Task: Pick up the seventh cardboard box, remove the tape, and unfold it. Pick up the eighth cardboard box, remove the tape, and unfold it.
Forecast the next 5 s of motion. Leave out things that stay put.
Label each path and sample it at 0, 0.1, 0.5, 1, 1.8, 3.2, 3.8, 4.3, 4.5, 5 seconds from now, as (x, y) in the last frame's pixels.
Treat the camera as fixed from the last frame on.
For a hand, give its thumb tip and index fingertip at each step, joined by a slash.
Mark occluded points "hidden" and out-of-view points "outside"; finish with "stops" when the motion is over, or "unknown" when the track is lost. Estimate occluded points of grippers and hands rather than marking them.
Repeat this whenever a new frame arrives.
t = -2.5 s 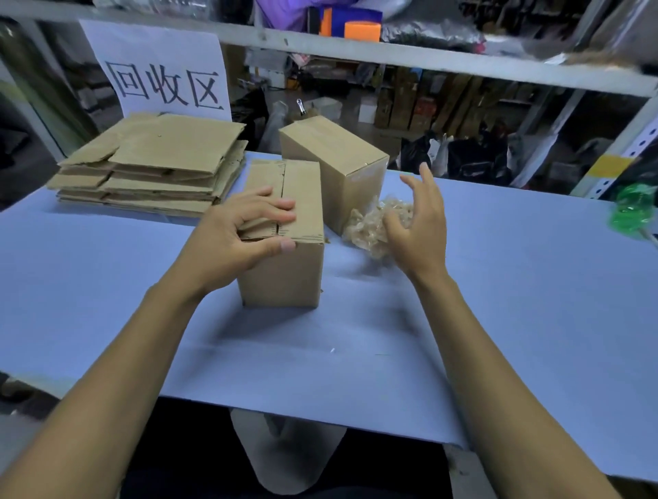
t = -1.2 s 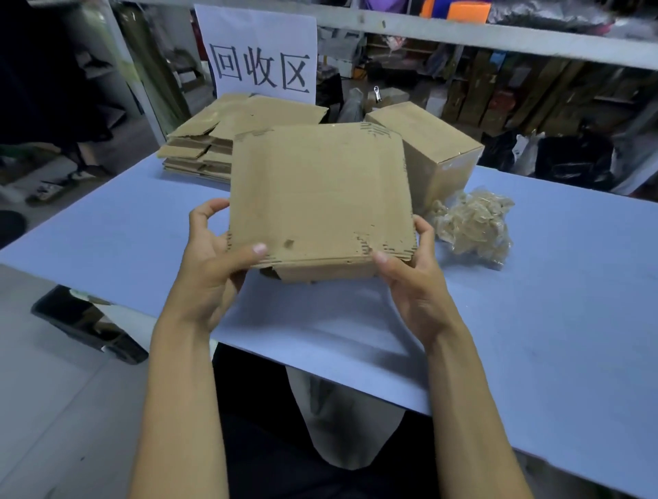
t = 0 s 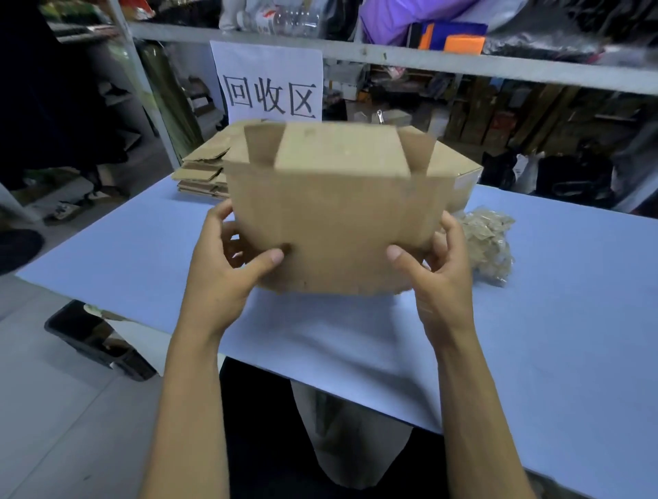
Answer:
brown cardboard box: (337, 211) (335, 224) (339, 219) (342, 252) (348, 255) (257, 152) (254, 145) stops
brown cardboard box: (450, 170) (450, 170) (450, 170) (450, 170) (450, 170) (450, 170) (414, 177) (398, 174) (388, 175) (369, 176)
crumpled ball of clear tape: (486, 245) (486, 245) (486, 245) (486, 245) (486, 245) (486, 245) (486, 245) (457, 227) (470, 224) (468, 213)
left hand: (280, 253)/(250, 205) (272, 246)/(246, 216) (282, 234)/(250, 252) (275, 227)/(251, 194) (277, 255)/(276, 252) (203, 157)/(204, 156) (396, 184)/(395, 146) (382, 174)/(391, 153) (360, 163)/(374, 159) (350, 189)/(352, 155)
right hand: (391, 253)/(417, 213) (392, 250)/(418, 223) (416, 234)/(432, 236) (416, 248)/(431, 213) (388, 267)/(418, 247) (265, 185)/(281, 170) (461, 156)/(464, 141) (431, 190)/(428, 150) (419, 196)/(421, 164) (380, 198)/(396, 171)

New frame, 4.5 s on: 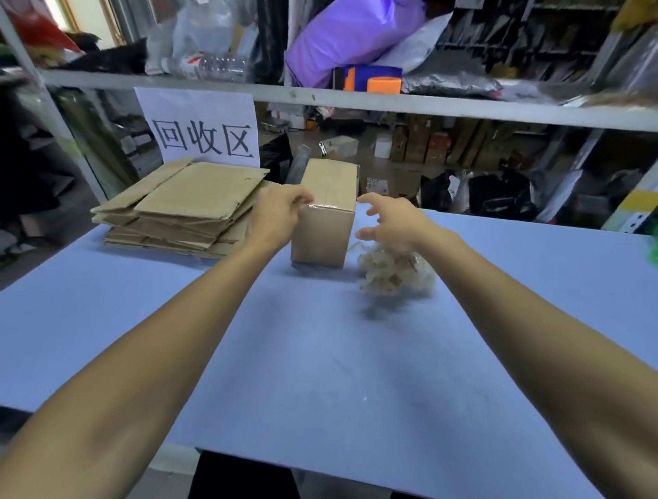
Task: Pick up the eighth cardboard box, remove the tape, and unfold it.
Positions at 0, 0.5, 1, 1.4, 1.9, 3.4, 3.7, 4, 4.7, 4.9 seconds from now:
brown cardboard box: (326, 213) (307, 215) (271, 260) (289, 256) (287, 261) (277, 281) stops
crumpled ball of clear tape: (395, 271) (356, 300) (356, 300) (400, 254) (389, 245) stops
left hand: (296, 205)/(310, 199) (288, 231)/(287, 197) (235, 284)/(232, 265) (274, 279)/(253, 259) (275, 279)/(276, 244) (309, 313)/(294, 287) stops
right hand: (357, 232)/(356, 200) (319, 238)/(332, 210) (318, 315)/(311, 258) (371, 298)/(363, 263) (336, 284)/(340, 256) (341, 297)/(339, 300) (346, 301)/(346, 297) (337, 306)/(340, 305) (325, 307)/(342, 302) (337, 301)/(345, 308)

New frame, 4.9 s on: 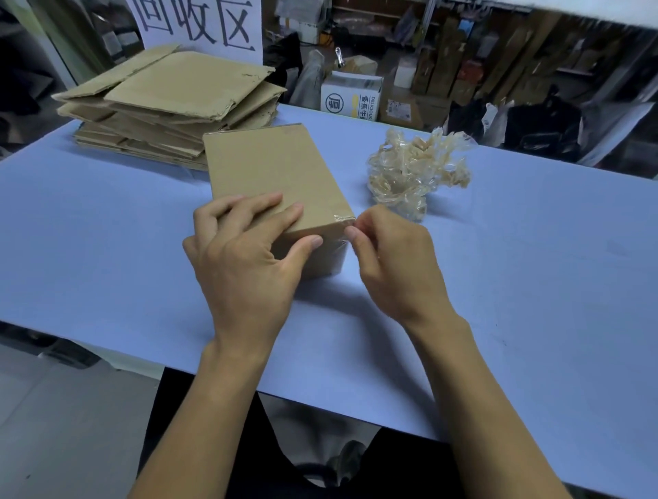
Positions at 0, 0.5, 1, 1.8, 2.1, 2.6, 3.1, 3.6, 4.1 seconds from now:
brown cardboard box: (280, 196) (278, 195) (283, 194) (280, 194) (281, 194) (280, 193) (283, 192) (293, 194) (292, 193)
right hand: (350, 226)/(358, 235) (357, 221)/(360, 239) (351, 221)/(356, 214) (369, 212)/(368, 218) (359, 212)/(354, 209) (365, 206)/(362, 211) (359, 215)/(364, 231) (350, 235)/(369, 244) (363, 215)/(367, 231)

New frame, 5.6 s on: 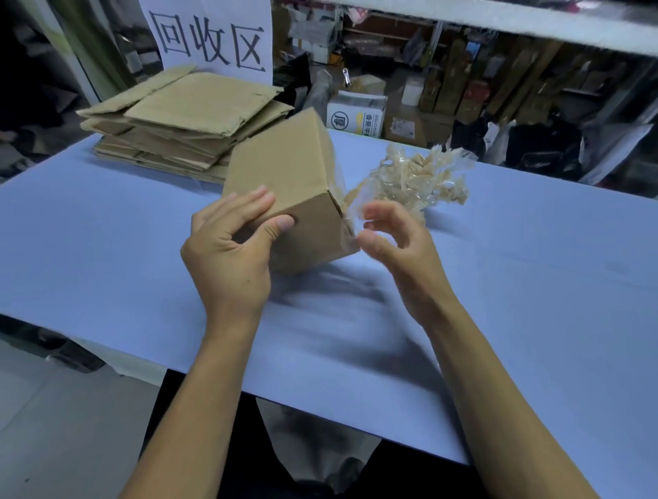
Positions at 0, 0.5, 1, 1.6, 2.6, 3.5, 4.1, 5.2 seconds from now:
brown cardboard box: (291, 192) (295, 190) (300, 192) (310, 204) (316, 207) (276, 220) (232, 217) (275, 201)
strip of clear packing tape: (357, 209) (324, 199) (335, 176) (374, 167) (362, 186) (351, 165) (356, 164) (318, 214)
left hand: (286, 215)/(267, 188) (288, 178)/(264, 183) (297, 191)/(271, 183) (263, 183)/(277, 190) (291, 195)/(305, 176) (221, 238)/(249, 189) (229, 228)/(250, 163) (252, 220)/(296, 168)
right hand: (358, 225)/(359, 220) (343, 197)/(348, 205) (319, 205)/(331, 207) (381, 168)/(364, 185) (368, 194)/(371, 199) (374, 159)/(361, 151) (379, 153)/(351, 131) (302, 205)/(284, 195)

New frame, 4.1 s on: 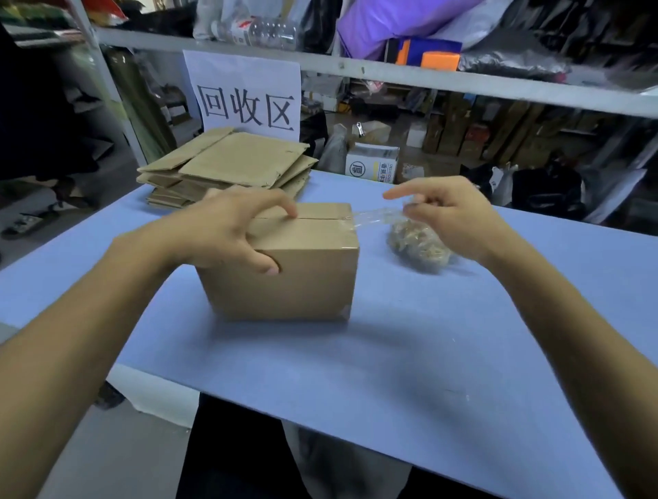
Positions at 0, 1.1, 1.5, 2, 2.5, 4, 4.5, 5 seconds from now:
brown cardboard box: (283, 262) (315, 246) (312, 248) (317, 246) (312, 246) (336, 248) (343, 247) (325, 239)
strip of clear packing tape: (386, 216) (355, 258) (349, 265) (387, 289) (375, 293) (458, 219) hidden hidden
left hand: (282, 272)/(298, 217) (296, 263)/(333, 219) (295, 259)/(333, 217) (294, 257)/(332, 215) (293, 260)/(334, 217) (322, 273)/(355, 225) (329, 264)/(361, 223) (293, 233)/(294, 212)
right hand: (405, 207)/(382, 190) (342, 251)/(326, 243) (334, 261)/(329, 249) (363, 267)/(329, 254) (323, 268)/(329, 255) (462, 193)/(466, 197) (501, 235)/(492, 220) (364, 284)/(370, 249)

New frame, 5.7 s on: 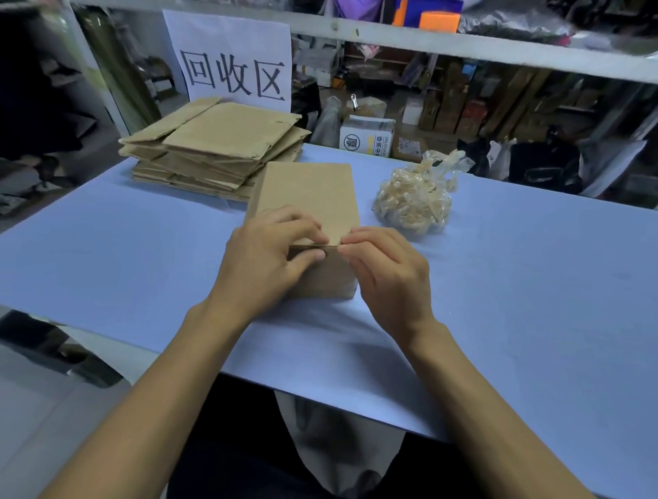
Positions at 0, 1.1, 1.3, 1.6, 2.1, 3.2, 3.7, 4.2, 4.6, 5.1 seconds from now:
brown cardboard box: (305, 228) (305, 210) (297, 209) (301, 209) (330, 217) (344, 220) (342, 216) (318, 185) (332, 200) (317, 217)
crumpled ball of clear tape: (415, 198) (415, 198) (415, 198) (415, 198) (415, 198) (412, 187) (453, 163) stops
left hand: (322, 251)/(325, 242) (292, 224)/(316, 180) (278, 225)/(323, 178) (281, 231)/(292, 190) (319, 235)/(327, 194) (342, 240)/(338, 210) (346, 235)/(333, 218) (305, 184)/(260, 99) (321, 198)/(312, 170) (346, 212)/(322, 149)
right hand: (360, 241)/(350, 249) (382, 252)/(384, 256) (373, 235)/(355, 248) (373, 219)/(352, 236) (419, 184)/(403, 225) (410, 200)/(405, 208) (369, 167)/(387, 158) (348, 183)/(367, 120) (377, 181)/(378, 155) (335, 194)/(341, 178)

